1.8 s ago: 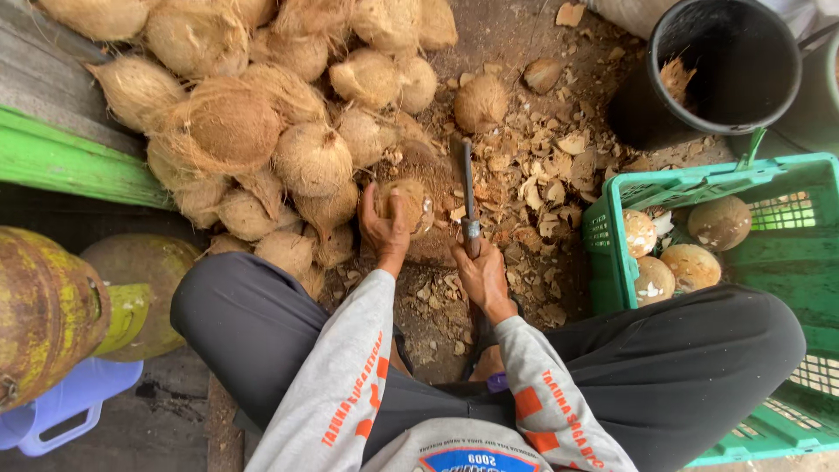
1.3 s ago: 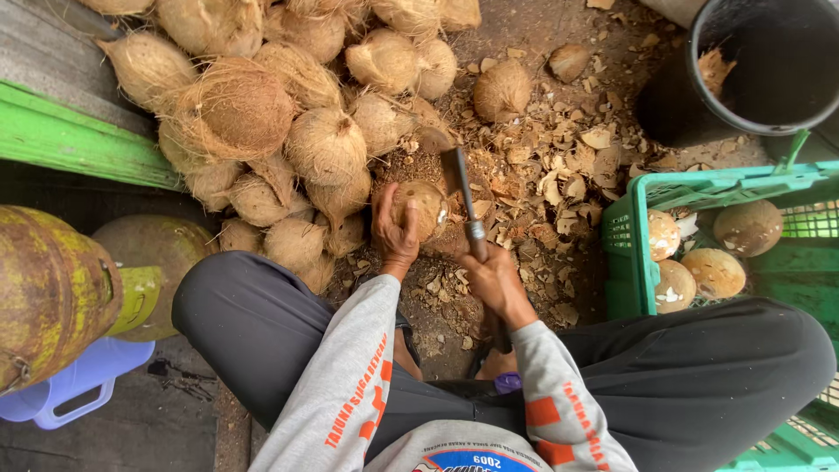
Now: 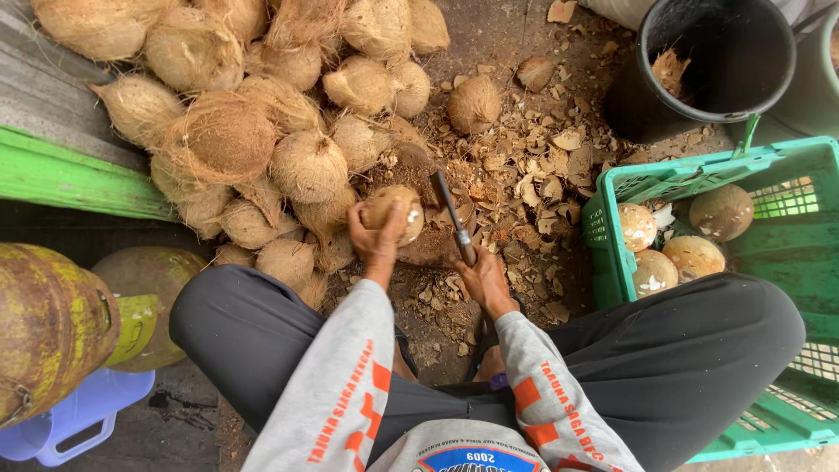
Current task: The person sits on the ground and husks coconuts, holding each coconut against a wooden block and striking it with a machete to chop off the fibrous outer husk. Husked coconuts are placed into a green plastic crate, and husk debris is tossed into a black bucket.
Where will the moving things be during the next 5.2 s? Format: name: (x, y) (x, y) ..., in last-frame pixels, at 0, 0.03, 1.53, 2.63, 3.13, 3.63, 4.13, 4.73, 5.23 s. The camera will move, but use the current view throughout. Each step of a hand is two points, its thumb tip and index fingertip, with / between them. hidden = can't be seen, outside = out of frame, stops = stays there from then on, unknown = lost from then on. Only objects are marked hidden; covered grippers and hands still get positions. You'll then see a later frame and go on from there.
long-handled machete: (460, 232) (465, 229) (461, 218) (484, 206) (468, 229) (452, 238) (441, 242) (446, 235) (447, 233)
left hand: (399, 207)/(370, 201) (394, 205)/(371, 200) (390, 180)/(389, 194) (393, 181)/(393, 189) (391, 181)/(392, 192) (391, 187)/(392, 195) (370, 192)/(378, 197) (387, 196)/(385, 198) (387, 202)/(381, 198)
right hand: (456, 259)/(459, 263) (460, 256)/(461, 259) (444, 241)/(452, 253) (464, 238)/(471, 246) (442, 247)/(444, 253) (437, 255)/(444, 264) (431, 260)/(441, 273) (437, 263)/(441, 273) (438, 267)/(442, 270)

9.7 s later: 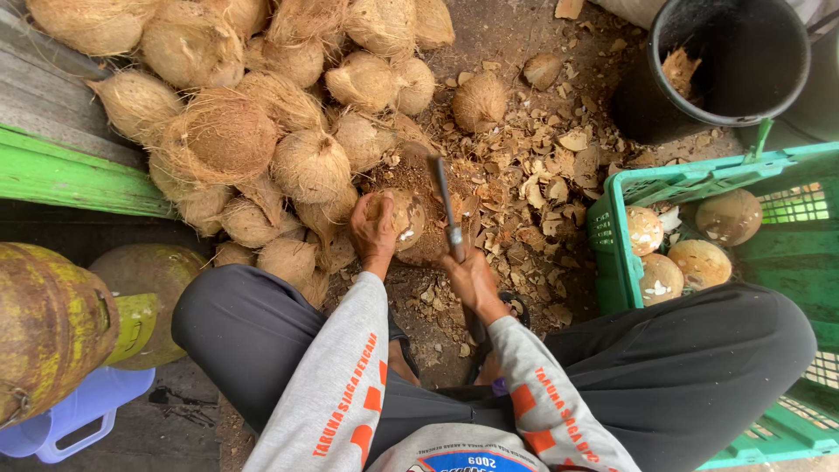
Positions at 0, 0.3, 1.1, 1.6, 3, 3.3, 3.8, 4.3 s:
long-handled machete: (454, 229) (450, 233) (457, 233) (461, 236) (490, 215) (473, 221) (492, 216) (473, 231)
partly shelled round coconut: (395, 219) (387, 218) (406, 217) (406, 221) (396, 221) (405, 217) (413, 208) (417, 210)
left hand: (386, 195)/(374, 195) (405, 211)/(353, 202) (409, 194)/(389, 188) (410, 198)/(386, 192) (387, 200)/(371, 200) (395, 189)/(388, 185) (400, 178)/(403, 187) (408, 179)/(411, 193)
right hand: (442, 254)/(452, 269) (439, 263)/(449, 271) (446, 253)/(453, 267) (446, 255)/(450, 270) (475, 238)/(484, 253) (457, 247)/(465, 260) (466, 242)/(469, 260) (450, 250)/(453, 264)

